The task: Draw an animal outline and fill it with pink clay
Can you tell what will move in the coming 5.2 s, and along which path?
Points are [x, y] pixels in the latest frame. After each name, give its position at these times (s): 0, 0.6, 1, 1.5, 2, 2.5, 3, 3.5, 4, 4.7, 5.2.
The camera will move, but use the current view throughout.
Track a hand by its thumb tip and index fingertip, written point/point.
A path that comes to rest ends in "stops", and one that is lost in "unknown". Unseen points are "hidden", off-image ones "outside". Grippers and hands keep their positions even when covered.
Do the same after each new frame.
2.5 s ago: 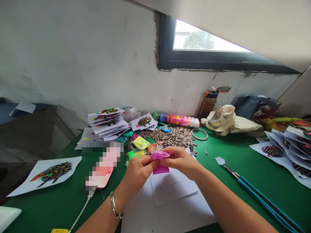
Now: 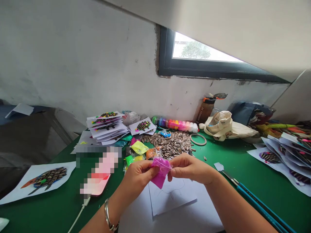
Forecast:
clear plastic packet of pink clay: [161, 172] [162, 172] [161, 175] [160, 175] [156, 173] [156, 173] [154, 167] [156, 164] [154, 162] [154, 164] [153, 159]
left hand: [161, 166]/[166, 169] [160, 167]/[163, 175] [160, 169]/[160, 179] [161, 170]/[164, 173] [159, 165]/[160, 168] [157, 164]/[160, 168] [159, 167]/[160, 167] [158, 164]/[159, 168] [157, 168]/[159, 167] [151, 166]/[156, 169] [151, 165]/[156, 169]
right hand: [170, 172]/[165, 180] [164, 171]/[167, 170] [165, 171]/[166, 173] [162, 170]/[156, 161] [161, 167]/[158, 160] [161, 161]/[158, 161] [157, 160]/[157, 163] [157, 163]/[155, 166] [157, 164]/[153, 165] [159, 164]/[156, 167] [154, 165]/[152, 163]

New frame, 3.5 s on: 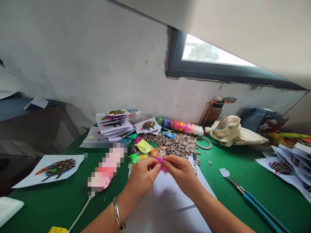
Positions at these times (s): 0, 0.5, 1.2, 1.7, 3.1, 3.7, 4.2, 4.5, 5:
clear plastic packet of pink clay: [161, 164] [159, 161] [159, 163] [158, 158] [161, 173] [160, 173] [161, 177] [162, 172] [166, 172]
left hand: [163, 164]/[163, 168] [161, 167]/[164, 167] [156, 165]/[160, 168] [156, 164]/[160, 168] [162, 165]/[164, 170] [161, 164]/[164, 169] [163, 165]/[167, 170] [161, 163]/[166, 166] [162, 166]/[167, 165]
right hand: [162, 162]/[160, 166] [162, 164]/[158, 164] [163, 164]/[160, 167] [159, 164]/[157, 162] [161, 169]/[160, 172] [160, 168]/[162, 168] [164, 169]/[166, 171] [162, 165]/[162, 169] [166, 169]/[163, 168]

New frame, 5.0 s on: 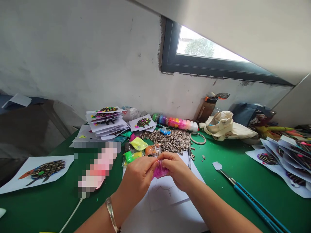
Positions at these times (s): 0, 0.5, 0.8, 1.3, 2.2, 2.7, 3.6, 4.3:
clear plastic packet of pink clay: [160, 169] [159, 168] [157, 167] [158, 168] [156, 167] [156, 168] [160, 170] [146, 155]
left hand: [156, 163]/[161, 162] [155, 163]/[158, 160] [153, 161]/[156, 159] [153, 163]/[156, 158] [154, 156]/[156, 156] [154, 158]/[156, 157] [154, 160]/[157, 158] [143, 147]/[144, 150]
right hand: [161, 166]/[157, 165] [155, 160]/[156, 165] [157, 164]/[154, 163] [155, 169]/[154, 167] [153, 162]/[150, 168] [154, 165]/[151, 168] [154, 171]/[155, 168] [168, 146]/[167, 150]

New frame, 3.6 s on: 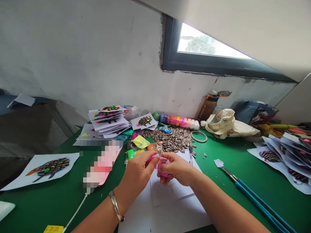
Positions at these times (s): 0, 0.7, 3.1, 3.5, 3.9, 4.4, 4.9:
clear plastic packet of pink clay: [162, 166] [148, 152] [132, 175] [132, 175] [132, 175] [132, 175] [146, 173]
lump of pink clay: hidden [175, 154] hidden hidden [152, 171] hidden hidden
left hand: [156, 157]/[159, 155] [145, 144]/[146, 148] [159, 154]/[184, 154] [170, 158]/[178, 162] [155, 155]/[158, 156] [143, 152]/[144, 151] [142, 160]/[146, 160]
right hand: [156, 168]/[157, 165] [170, 143]/[168, 148] [158, 164]/[160, 139] [157, 162]/[158, 141] [167, 151]/[164, 140] [163, 155]/[157, 152] [161, 159]/[155, 159]

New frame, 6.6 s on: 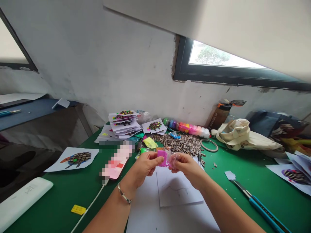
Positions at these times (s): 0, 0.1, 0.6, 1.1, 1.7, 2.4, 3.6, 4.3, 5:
clear plastic packet of pink clay: [166, 159] [166, 157] [168, 153] [167, 158] [172, 159] [169, 159] [174, 159] [173, 162] [175, 163]
left hand: [167, 157]/[164, 161] [166, 155]/[163, 160] [165, 153]/[162, 162] [167, 155]/[166, 161] [169, 155]/[166, 165] [170, 158]/[169, 161] [171, 157]/[169, 164] stops
right hand: [171, 163]/[172, 165] [172, 162]/[173, 164] [173, 154]/[174, 161] [171, 161]/[174, 167] [171, 159]/[172, 163] [171, 160]/[171, 166] [172, 158]/[171, 167] [172, 155]/[168, 169] [172, 154]/[166, 162]

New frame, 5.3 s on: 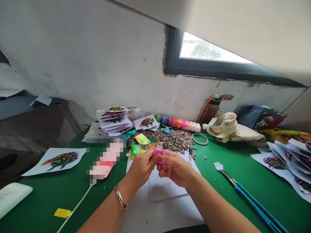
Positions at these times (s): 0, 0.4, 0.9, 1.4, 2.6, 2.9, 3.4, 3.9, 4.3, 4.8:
clear plastic packet of pink clay: [160, 157] [163, 160] [165, 159] [163, 155] [160, 150] [155, 154] hidden hidden hidden hidden
lump of pink clay: hidden hidden hidden hidden [141, 160] [152, 168] [154, 166] [156, 163] [154, 163] [156, 160]
left hand: [161, 154]/[158, 163] [163, 158]/[159, 166] [162, 157]/[159, 166] [159, 152]/[157, 161] [141, 140]/[149, 154] [149, 144]/[161, 156] [153, 148]/[156, 156] unknown
right hand: [158, 157]/[158, 158] [159, 164]/[160, 158] [161, 161]/[158, 157] [163, 155]/[158, 153] [165, 147]/[164, 149] [158, 157]/[154, 150] [153, 165]/[147, 155] [153, 166]/[151, 147] [157, 156]/[150, 153] [158, 155]/[151, 151]

